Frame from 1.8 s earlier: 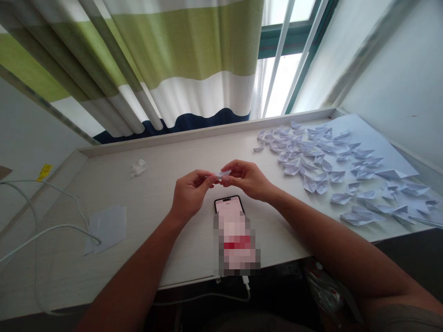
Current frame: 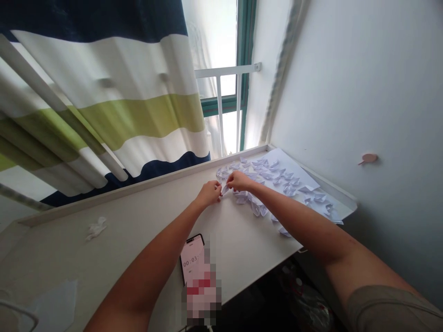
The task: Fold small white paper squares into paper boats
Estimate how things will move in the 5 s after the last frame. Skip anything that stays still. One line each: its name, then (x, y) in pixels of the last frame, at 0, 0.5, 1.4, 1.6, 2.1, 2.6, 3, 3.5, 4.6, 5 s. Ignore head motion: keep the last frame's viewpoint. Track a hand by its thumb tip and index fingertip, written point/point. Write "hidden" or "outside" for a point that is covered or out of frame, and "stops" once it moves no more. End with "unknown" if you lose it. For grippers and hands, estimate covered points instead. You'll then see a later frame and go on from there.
small white folding paper square: (54, 306) (54, 306) (47, 327) (46, 324) (112, 268) (171, 213) (182, 220) (183, 228) stops
left hand: (222, 188)/(222, 190) (166, 209)/(170, 210) outside outside (44, 327)/(52, 308) (165, 220)/(164, 221) (172, 219)/(174, 217) (171, 222)/(177, 225) (178, 222)/(176, 232) (181, 224)/(179, 233)
right hand: (228, 187)/(228, 188) (191, 191)/(190, 191) outside (60, 329)/(59, 329) (97, 268)/(97, 262) (163, 220)/(167, 211) (183, 214)/(181, 213) (184, 213)/(185, 224) (179, 217)/(184, 225) (180, 213)/(186, 220)

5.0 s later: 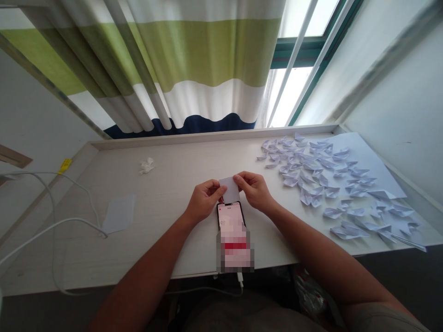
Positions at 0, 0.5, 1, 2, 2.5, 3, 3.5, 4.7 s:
small white folding paper square: (229, 190) (225, 187) (223, 183) (226, 185) (227, 192) (226, 190) (227, 194) (221, 188)
left hand: (231, 187)/(224, 194) (225, 182)/(222, 196) (225, 182)/(223, 193) (229, 190)/(226, 188) (222, 189)/(224, 189) (228, 187)/(226, 186) (229, 188)/(225, 191) (225, 184)/(223, 186)
right hand: (233, 175)/(232, 185) (229, 180)/(234, 194) (228, 181)/(232, 198) (229, 182)/(227, 185) (232, 185)/(228, 188) (226, 186)/(224, 186) (225, 187)/(227, 192) (227, 193)/(221, 190)

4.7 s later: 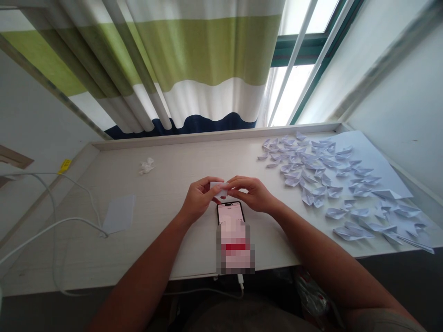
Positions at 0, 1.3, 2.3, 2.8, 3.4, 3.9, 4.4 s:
small white folding paper square: (221, 188) (226, 189) (228, 191) (229, 190) (230, 189) (233, 190) (228, 194)
right hand: (227, 193)/(220, 190) (225, 194)/(231, 184) (227, 185)/(229, 189) (229, 184)/(230, 187) (231, 181)/(229, 189) (231, 181)/(235, 192) (226, 190)/(230, 197)

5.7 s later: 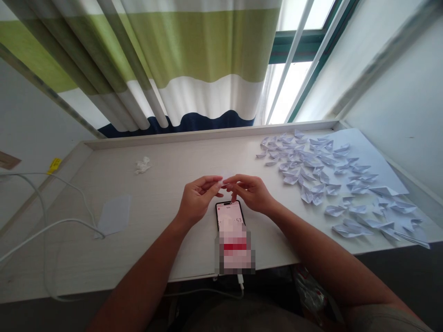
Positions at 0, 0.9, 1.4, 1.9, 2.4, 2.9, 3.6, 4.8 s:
left hand: (224, 184)/(224, 180) (228, 188)/(219, 183) (231, 188)/(226, 188) (232, 188)/(229, 192) (230, 186)/(228, 192) (223, 179)/(223, 179) (224, 182)/(224, 181) (226, 186)/(224, 187)
right hand: (226, 187)/(222, 186) (225, 185)/(231, 188) (224, 186)/(232, 186) (224, 185)/(231, 176) (228, 182)/(231, 190) (228, 184)/(226, 183) (224, 187)/(223, 183) (224, 188)/(227, 189)

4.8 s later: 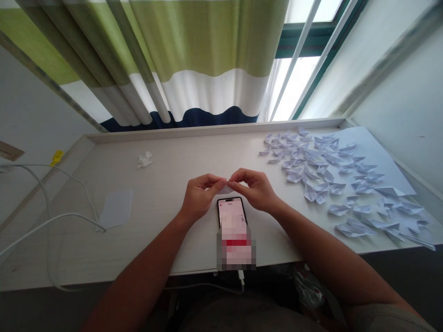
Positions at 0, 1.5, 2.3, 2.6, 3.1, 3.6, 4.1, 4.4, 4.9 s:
small white folding paper square: (226, 186) (221, 190) (220, 193) (223, 185) (225, 184) stops
left hand: (228, 182)/(226, 183) (225, 180)/(223, 183) (223, 183)/(222, 189) (232, 192)/(228, 182) (232, 189)/(229, 181) (229, 187)/(227, 179) (231, 189)/(226, 179) (230, 188)/(226, 183) (227, 184)/(226, 185)
right hand: (226, 184)/(229, 185) (226, 197)/(220, 196) (229, 195)/(223, 199) (229, 189)/(227, 191) (227, 186)/(227, 183) (228, 187)/(225, 180) (227, 184)/(229, 181) (228, 186)/(228, 177) (228, 180)/(233, 184)

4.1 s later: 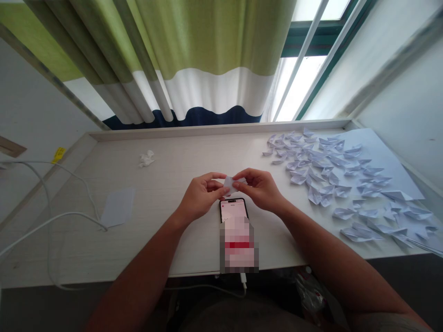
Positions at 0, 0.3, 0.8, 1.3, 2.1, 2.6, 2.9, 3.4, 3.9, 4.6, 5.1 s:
small white folding paper square: (229, 184) (230, 186) (230, 183) (231, 179) (233, 175) (232, 175) (231, 175) (230, 178) (232, 178) (230, 179) (231, 185)
left hand: (234, 190)/(229, 179) (234, 189)/(229, 183) (230, 184)/(229, 186) (229, 183)/(230, 177) (230, 182)/(227, 177) (227, 179)/(223, 178) (227, 179)/(219, 173) (232, 181)/(229, 181) (233, 183)/(230, 180) (231, 181)/(225, 174) (234, 184)/(230, 181)
right hand: (231, 185)/(232, 181) (231, 187)/(231, 177) (232, 180)/(236, 185) (235, 181)/(233, 178) (236, 179)/(234, 175) (236, 177)/(235, 175) (235, 179)/(234, 176) (235, 181)/(236, 171) (234, 183)/(235, 182) (230, 185)/(229, 178) (230, 187)/(230, 180)

